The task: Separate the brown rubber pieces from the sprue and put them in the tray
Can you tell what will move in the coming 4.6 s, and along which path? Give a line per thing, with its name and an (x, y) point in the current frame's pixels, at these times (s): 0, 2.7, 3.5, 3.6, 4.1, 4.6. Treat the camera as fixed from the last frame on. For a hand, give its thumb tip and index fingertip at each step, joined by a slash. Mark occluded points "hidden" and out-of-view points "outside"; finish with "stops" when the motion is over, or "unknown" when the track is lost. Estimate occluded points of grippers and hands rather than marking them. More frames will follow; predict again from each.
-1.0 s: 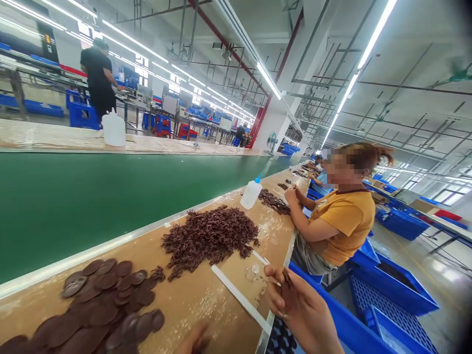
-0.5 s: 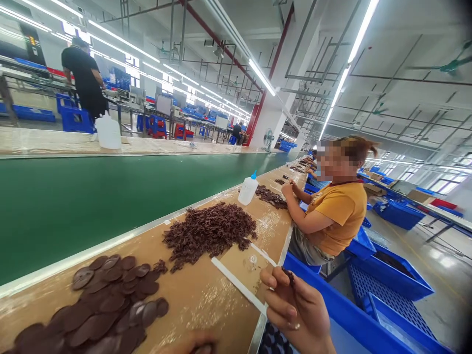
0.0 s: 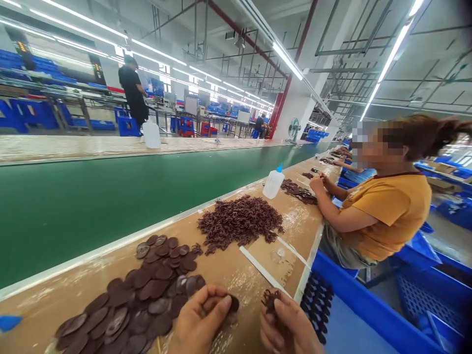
small brown rubber piece with prongs: (271, 300) (230, 303) (228, 303) (232, 299) (231, 302) (233, 304)
flat brown oval rubber piece: (232, 304) (220, 318) (217, 321) (221, 318) (219, 318) (219, 323)
left hand: (229, 297)/(221, 300) (223, 323)/(214, 337) (222, 320)/(217, 333) (222, 323)/(216, 337) (221, 324)/(221, 327) (226, 325)/(232, 296)

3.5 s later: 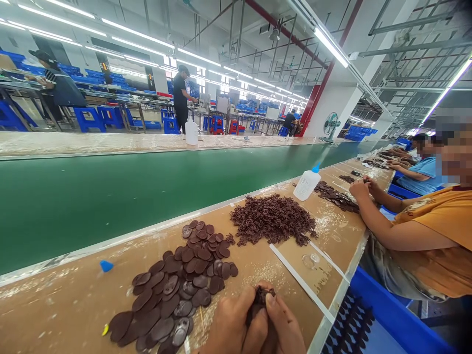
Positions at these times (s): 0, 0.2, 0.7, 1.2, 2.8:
small brown rubber piece with prongs: (266, 293) (271, 290) (269, 293) (272, 295) outside
flat brown oval rubber piece: (256, 306) (260, 304) (258, 304) (259, 308) outside
left hand: (261, 307)/(256, 317) (261, 309)/(255, 320) (259, 310)/(258, 313) (265, 312)/(270, 288) unknown
right hand: (271, 294)/(261, 287) (270, 292)/(262, 286) (273, 294)/(263, 290) (276, 296)/(269, 290) outside

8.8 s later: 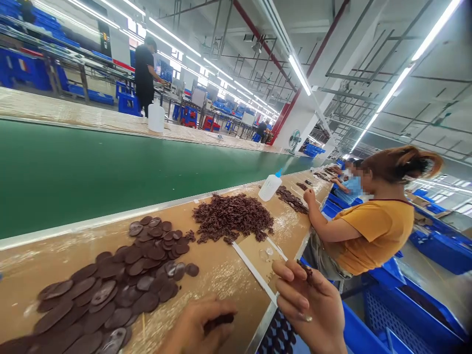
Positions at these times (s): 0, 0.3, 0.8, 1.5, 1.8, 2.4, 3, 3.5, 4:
small brown rubber piece with prongs: (308, 274) (260, 285) (238, 290) (232, 285) (214, 291) (205, 290) (209, 291) (213, 293) (210, 296)
flat brown oval rubber piece: hidden (209, 304) (211, 292) (210, 288) (202, 285) (197, 290) (200, 296) (203, 301) (200, 310)
right hand: (305, 272)/(307, 285) (266, 281)/(260, 286) (239, 291)/(234, 292) (233, 290)/(230, 283) (216, 295)/(210, 295) (208, 293)/(203, 297) (209, 297)/(203, 291) (211, 300)/(207, 290) (212, 301)/(209, 289)

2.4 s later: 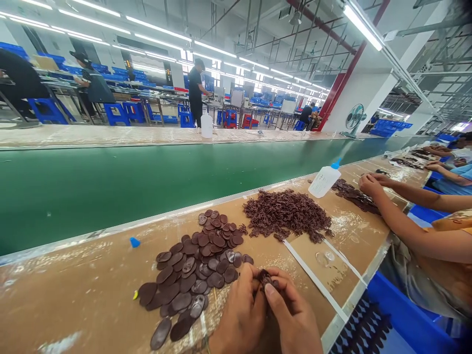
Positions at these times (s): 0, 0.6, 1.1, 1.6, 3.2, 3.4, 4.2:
small brown rubber piece with prongs: (266, 280) (270, 283) (273, 285) (271, 288) stops
flat brown oval rubber piece: (259, 278) (262, 285) (265, 290) (262, 297) (265, 295) (264, 294) (262, 297)
left hand: (265, 283)/(263, 284) (262, 286)/(264, 290) (266, 300)/(267, 293) (265, 301)/(267, 295) (263, 301)/(266, 296) (262, 299)/(263, 296) (265, 296)/(268, 295)

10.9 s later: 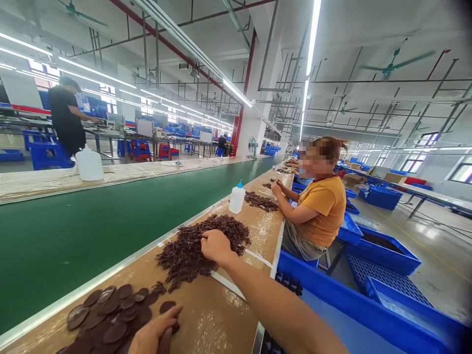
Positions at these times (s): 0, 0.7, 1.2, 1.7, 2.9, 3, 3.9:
small brown rubber piece with prongs: hidden (208, 334) (208, 345) (257, 263) (248, 260) (247, 256) (251, 291)
right hand: (198, 242)/(202, 240) (204, 339)/(209, 324) outside (254, 272)/(259, 279) (246, 258)/(255, 264) (247, 257)/(255, 261) (254, 289)/(247, 298)

